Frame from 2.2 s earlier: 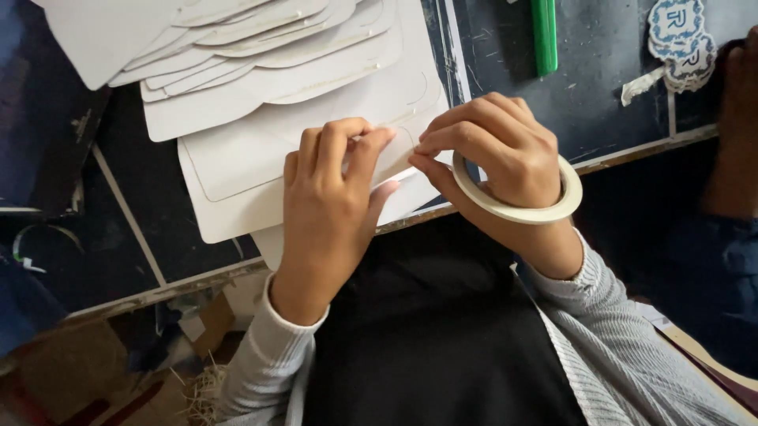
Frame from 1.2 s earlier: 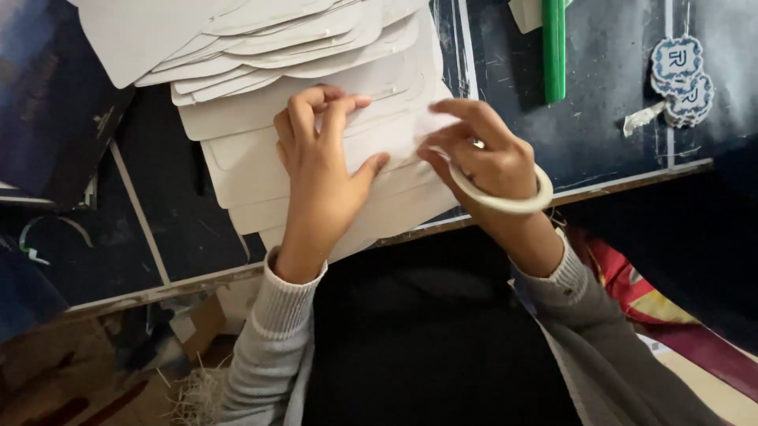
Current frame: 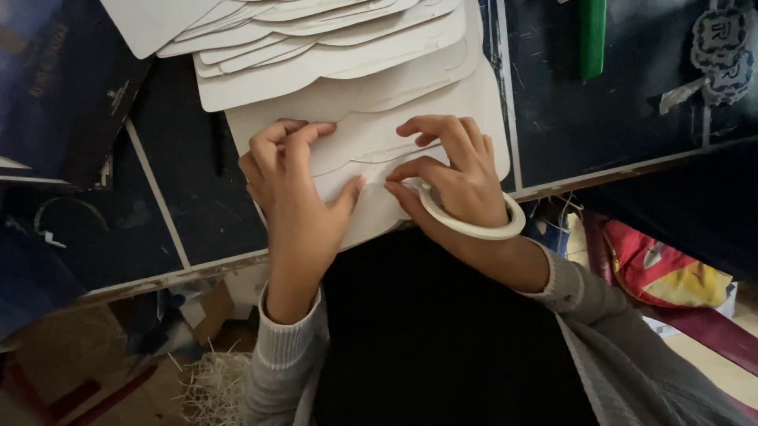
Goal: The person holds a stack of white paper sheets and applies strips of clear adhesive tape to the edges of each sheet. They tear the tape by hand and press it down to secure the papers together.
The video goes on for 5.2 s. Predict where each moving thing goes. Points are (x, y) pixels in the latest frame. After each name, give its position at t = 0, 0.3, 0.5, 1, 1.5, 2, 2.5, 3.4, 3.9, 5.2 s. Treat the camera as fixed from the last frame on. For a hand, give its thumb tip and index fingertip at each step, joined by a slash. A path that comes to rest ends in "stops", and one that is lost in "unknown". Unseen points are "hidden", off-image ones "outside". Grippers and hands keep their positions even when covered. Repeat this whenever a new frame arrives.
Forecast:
white tape roll: (473, 209) (481, 216) (556, 195) (546, 188) (554, 201) (510, 236) (553, 234) (567, 196) (580, 194) (546, 174)
white die-cut paper sheet: hidden hidden hidden hidden (402, 188) (402, 188) (402, 188) (384, 162) (398, 154) (364, 99)
left hand: (363, 181)/(330, 132) (382, 180)/(330, 133) (380, 184)/(332, 137) (403, 176)/(364, 129) (456, 158)/(429, 106) (408, 195)/(382, 139) (408, 210)/(362, 152) (393, 147)/(422, 113) (468, 169)/(449, 126) (443, 143)/(415, 93)
right hand: (385, 179)/(397, 184) (398, 175)/(408, 169) (458, 154)/(478, 150) (462, 145)/(480, 148) (478, 162)/(486, 162) (427, 211)/(433, 207) (460, 201)/(468, 182) (477, 163)/(491, 159) (482, 143)/(492, 146) (461, 139)/(466, 132)

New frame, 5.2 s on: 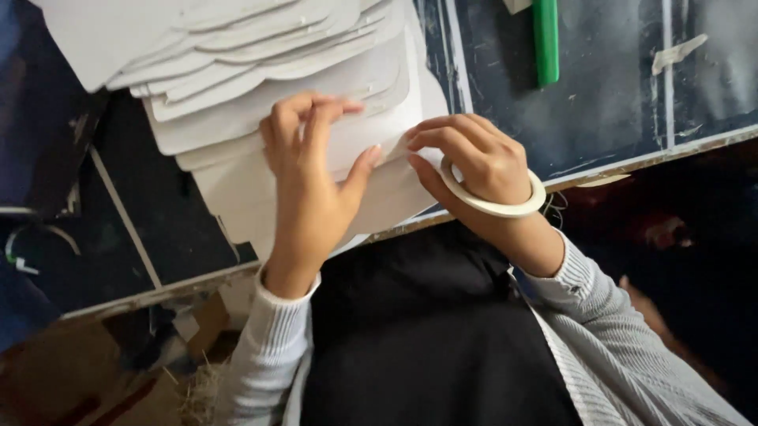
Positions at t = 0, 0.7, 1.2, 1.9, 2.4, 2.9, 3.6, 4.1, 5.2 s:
white tape roll: (493, 183) (495, 235) (431, 229) (499, 202) (498, 208) (496, 239) (468, 248) (518, 220) (496, 214)
white die-cut paper sheet: (302, 118) (287, 131) (287, 131) (287, 131) hidden hidden hidden hidden hidden
white die-cut paper sheet: hidden hidden hidden hidden hidden (351, 206) (351, 206) (351, 206) (307, 174)
left hand: (391, 156)/(359, 109) (384, 152)/(348, 104) (325, 193)/(280, 150) (338, 200)/(285, 150) (402, 176)/(371, 126) (403, 177)/(369, 126) (365, 223)/(319, 182) (370, 226)/(334, 192) (395, 191)/(383, 148)
right hand: (408, 151)/(413, 144) (426, 179)/(434, 184) (347, 202)/(357, 201) (410, 170)/(430, 165) (422, 167)/(432, 167) (425, 195)/(432, 190) (385, 226)/(395, 213) (435, 183)/(457, 186) (412, 172)/(419, 172)

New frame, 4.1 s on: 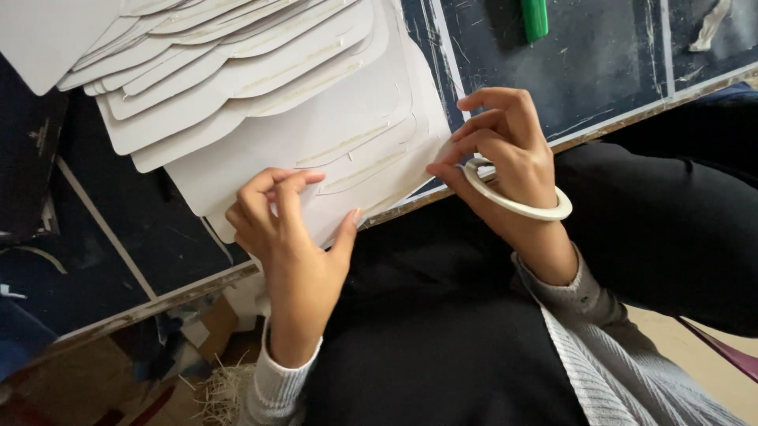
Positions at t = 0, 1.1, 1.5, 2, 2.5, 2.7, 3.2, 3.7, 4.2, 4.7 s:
white tape roll: (518, 191) (494, 187) (498, 188) (507, 174) (492, 159) (483, 154) (470, 128) (480, 186) (401, 193) (472, 159)
fanned stack of white paper sheets: (213, 57) (213, 57) (213, 57) (213, 57) (199, 30) (198, 36) (187, 17) (198, 42) stops
white die-cut paper sheet: (343, 195) (288, 166) (288, 159) (272, 157) (267, 130) (258, 123) (274, 119) (282, 118) (282, 118) hidden
left hand: (363, 214)/(320, 182) (385, 175)/(366, 129) (385, 155)/(372, 125) (398, 161)/(375, 118) (236, 105)/(272, 94) (217, 85)/(260, 78) (353, 107)/(311, 60) (364, 107)/(318, 69) (284, 167)/(249, 144) (306, 171)/(254, 141)
right hand: (426, 162)/(450, 162) (400, 151)/(407, 150) (396, 135)/(404, 138) (388, 120)/(398, 121) (387, 113)/(395, 113) (375, 116)/(386, 109) (379, 91)/(383, 91) (394, 127)/(402, 134) (309, 171)/(315, 169) (371, 128)/(386, 120)

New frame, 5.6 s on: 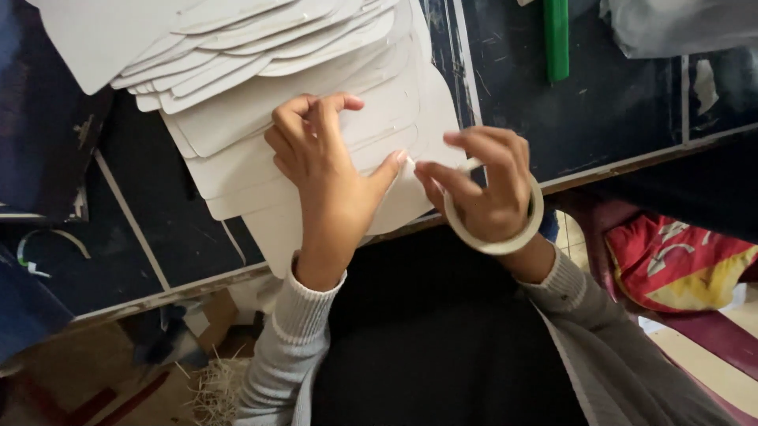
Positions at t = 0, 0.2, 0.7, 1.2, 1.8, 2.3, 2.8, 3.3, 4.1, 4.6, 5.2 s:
white tape roll: (494, 208) (496, 243) (460, 258) (534, 222) (559, 235) (513, 209) (523, 207) (488, 176) (490, 187) (430, 220) (465, 206)
white die-cut paper sheet: (349, 201) (349, 201) (349, 201) (349, 201) (366, 201) (312, 166) (314, 163) (295, 134) (296, 127) stops
left hand: (403, 161)/(353, 113) (389, 164)/(347, 119) (365, 230)/(324, 188) (371, 231)/(328, 190) (385, 187)/(398, 166) (407, 198)/(376, 142) (390, 185)/(373, 134) (281, 110)/(298, 108) (389, 144)/(343, 102) (308, 170)/(270, 137) (325, 182)/(270, 147)
right hand: (419, 173)/(428, 169) (419, 204)/(425, 197) (373, 228)/(387, 222) (450, 184)/(467, 188) (454, 190)/(476, 189) (417, 169)/(425, 170) (414, 153)/(428, 158) (403, 132)/(412, 138) (410, 140)/(423, 147) (342, 188)/(352, 188) (370, 171)/(379, 148)

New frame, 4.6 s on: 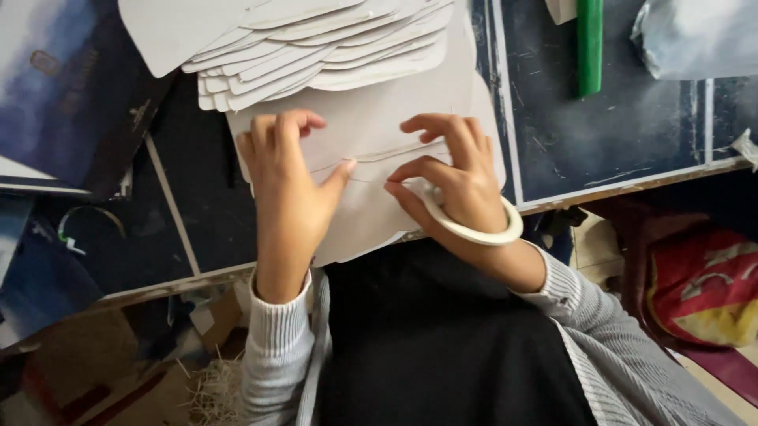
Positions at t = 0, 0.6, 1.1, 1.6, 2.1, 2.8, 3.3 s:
white tape roll: (473, 214) (507, 202) (522, 198) (537, 232) (500, 246) (564, 224) (583, 237)
left hand: (352, 163)/(324, 128) (365, 177)/(321, 139) (421, 164)/(373, 118) (435, 162)/(396, 113) (394, 222)/(362, 178) (409, 224)/(368, 179) (396, 165)/(410, 142)
right hand: (389, 180)/(399, 180) (415, 166)/(426, 144) (450, 153)/(466, 158) (466, 182)/(470, 182) (416, 225)/(430, 226) (482, 190)/(498, 194) (496, 175)/(513, 182)

